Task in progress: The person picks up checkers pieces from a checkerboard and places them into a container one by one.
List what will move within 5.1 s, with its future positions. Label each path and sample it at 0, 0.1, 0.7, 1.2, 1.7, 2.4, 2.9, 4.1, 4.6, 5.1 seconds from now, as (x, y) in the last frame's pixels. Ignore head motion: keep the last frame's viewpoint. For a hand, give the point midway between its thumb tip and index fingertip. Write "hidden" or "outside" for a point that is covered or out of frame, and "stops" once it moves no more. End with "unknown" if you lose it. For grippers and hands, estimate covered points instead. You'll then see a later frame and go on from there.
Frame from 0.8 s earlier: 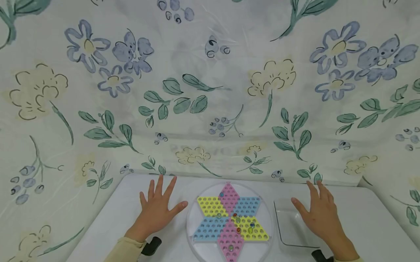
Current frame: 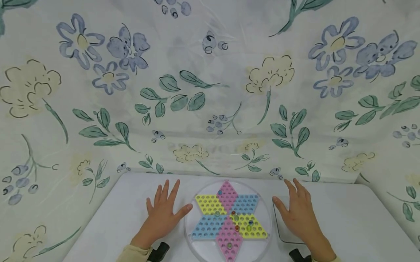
dark blue glass marble: (251, 223) (251, 223) (251, 223) (251, 223) (251, 223) (251, 223) (251, 221) (252, 215) (256, 209) (265, 205)
left hand: (175, 190) (176, 191) (183, 195) (186, 202) (188, 211) (186, 217) (185, 220) (185, 221) unknown
right hand: (268, 187) (265, 188) (250, 194) (244, 203) (238, 210) (237, 219) (238, 222) (238, 216) (243, 211) (250, 204)

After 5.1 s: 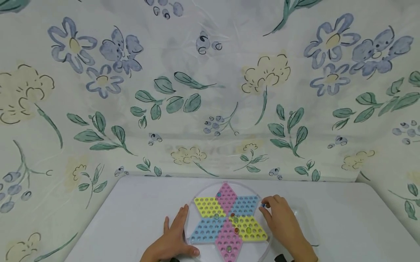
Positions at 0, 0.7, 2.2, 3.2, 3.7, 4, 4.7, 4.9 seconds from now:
dark blue glass marble: (264, 206) (274, 203) (279, 207) hidden hidden (289, 210) stops
right hand: (249, 206) (258, 203) (265, 206) (266, 204) (263, 201) (258, 201) (247, 208) (245, 211)

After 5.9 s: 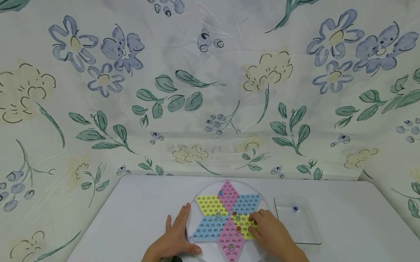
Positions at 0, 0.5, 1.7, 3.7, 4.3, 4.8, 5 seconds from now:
yellow glass marble: (251, 228) (251, 229) (251, 227) (272, 201) (278, 201) stops
right hand: (237, 224) (238, 229) (239, 228) (260, 200) (266, 200) stops

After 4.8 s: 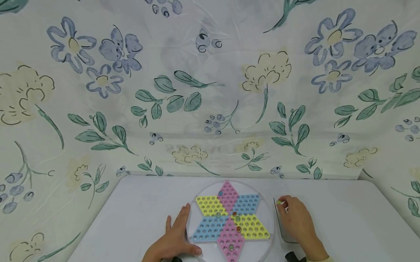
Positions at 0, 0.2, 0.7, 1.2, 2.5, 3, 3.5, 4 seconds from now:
yellow glass marble: (279, 202) (279, 202) hidden hidden (302, 221) stops
right hand: (267, 201) (267, 202) (267, 202) (260, 202) (227, 224) (220, 236) (217, 243) (218, 245)

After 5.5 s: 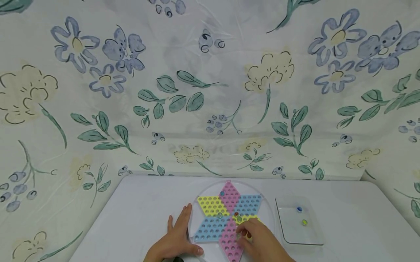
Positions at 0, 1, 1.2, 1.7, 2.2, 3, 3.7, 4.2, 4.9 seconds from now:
clear green glass marble: (239, 236) (254, 218) (258, 215) (266, 209) (274, 205) (280, 204) hidden hidden (301, 213)
right hand: (226, 236) (240, 219) (244, 215) (253, 208) (261, 204) (267, 203) (268, 205) (266, 204) (257, 206)

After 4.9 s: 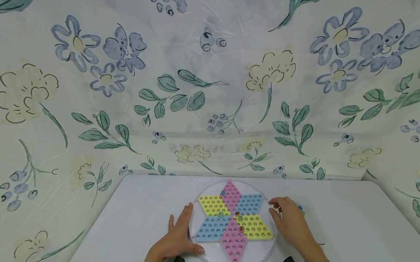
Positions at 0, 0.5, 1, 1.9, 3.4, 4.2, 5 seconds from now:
red glass marble: (241, 229) (241, 229) (241, 229) (241, 229) (242, 228) (242, 225) (248, 220)
right hand: (258, 206) (249, 209) (241, 215) (228, 226) (229, 229) (230, 227) (235, 222)

